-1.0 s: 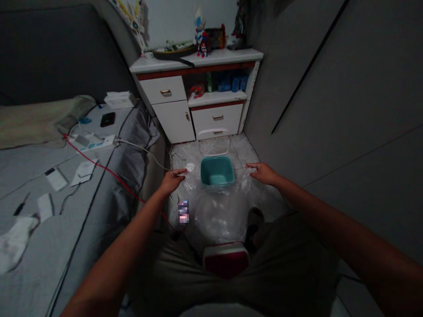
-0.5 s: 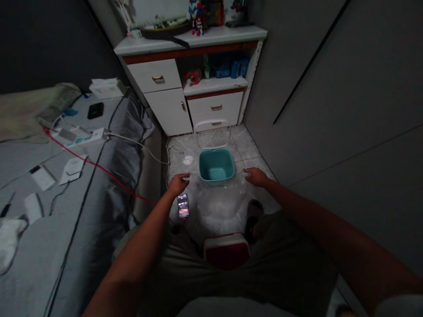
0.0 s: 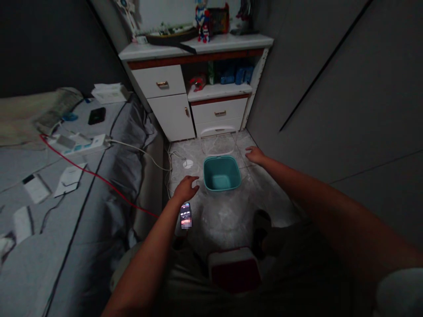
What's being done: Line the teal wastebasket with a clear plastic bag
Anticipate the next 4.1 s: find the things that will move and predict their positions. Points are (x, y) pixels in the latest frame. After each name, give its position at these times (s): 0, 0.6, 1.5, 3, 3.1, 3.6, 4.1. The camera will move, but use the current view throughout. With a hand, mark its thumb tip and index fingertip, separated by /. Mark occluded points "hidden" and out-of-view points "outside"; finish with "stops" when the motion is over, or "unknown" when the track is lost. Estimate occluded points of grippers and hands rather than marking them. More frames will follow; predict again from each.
white hinged wastebasket rim: (219, 141) (221, 164) (224, 172) (224, 172) (222, 172) (220, 164) (218, 140)
left hand: (198, 186)/(198, 178) (200, 187)/(200, 179) (184, 147)/(187, 168) (204, 187)/(203, 182) (206, 186)/(206, 184) (204, 185)/(205, 189) (206, 188)/(207, 191)

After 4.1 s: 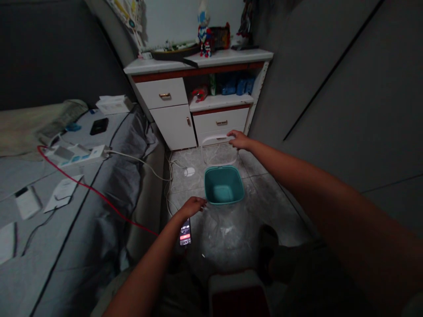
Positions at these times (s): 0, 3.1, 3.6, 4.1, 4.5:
clear plastic bag: (226, 231) (237, 195) (229, 182) (233, 193) (231, 191)
left hand: (207, 202)/(207, 206) (191, 194)/(179, 159) (194, 203)/(181, 168) (204, 207)/(196, 179) (208, 200)/(196, 174)

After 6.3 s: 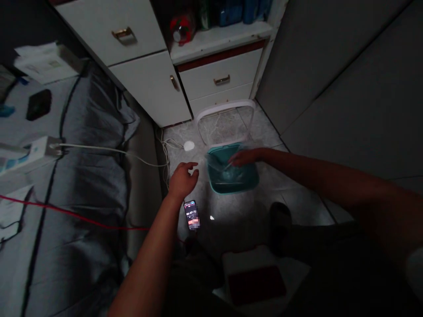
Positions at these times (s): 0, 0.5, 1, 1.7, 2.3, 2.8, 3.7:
clear plastic bag: (228, 166) (232, 170) (231, 170) (233, 176) (233, 174) (232, 173) (231, 169)
left hand: (196, 170)/(197, 164) (197, 173)/(203, 169) (208, 181)/(210, 176) (206, 196)/(208, 196) (206, 193)/(208, 192) (206, 185)/(204, 183) (204, 160)/(203, 162)

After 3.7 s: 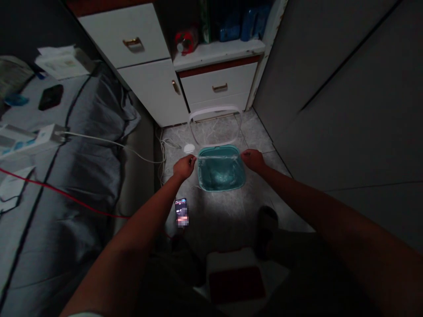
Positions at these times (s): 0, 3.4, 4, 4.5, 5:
white hinged wastebasket rim: (215, 126) (215, 126) (214, 127) (218, 135) (222, 166)
left hand: (196, 158)/(195, 161) (199, 165)/(201, 163) (193, 146)/(189, 139) (191, 140)/(191, 139) (199, 177)/(199, 172)

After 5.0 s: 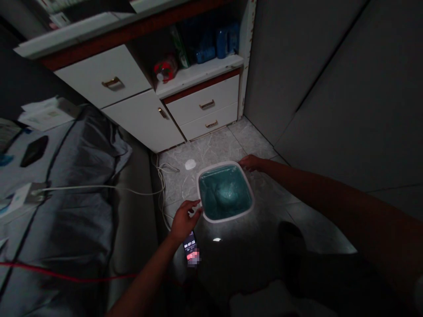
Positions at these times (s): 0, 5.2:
left hand: (200, 208)/(201, 201) (207, 214)/(201, 196)
right hand: (235, 165)/(240, 168) (235, 212)/(242, 216)

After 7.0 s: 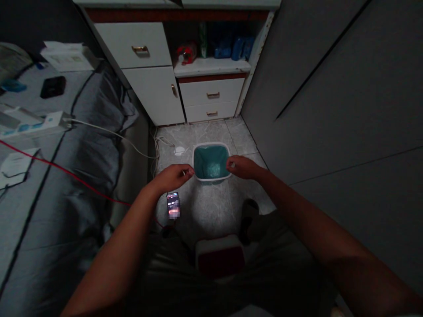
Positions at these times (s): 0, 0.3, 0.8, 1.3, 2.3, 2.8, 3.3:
white hinged wastebasket rim: (211, 161) (213, 161) (211, 154) (212, 129) (209, 125) stops
left hand: (194, 174)/(194, 175) (192, 190)/(193, 188) (194, 186)/(197, 178) (194, 190)/(197, 179) (186, 170)/(186, 165) (188, 170)/(184, 163) (179, 152)/(180, 155)
right hand: (227, 168)/(227, 168) (222, 183)/(220, 180) (227, 164)/(222, 165) (227, 129)/(223, 119) (227, 138)/(227, 129) (233, 162)/(230, 164) (234, 151)/(230, 152)

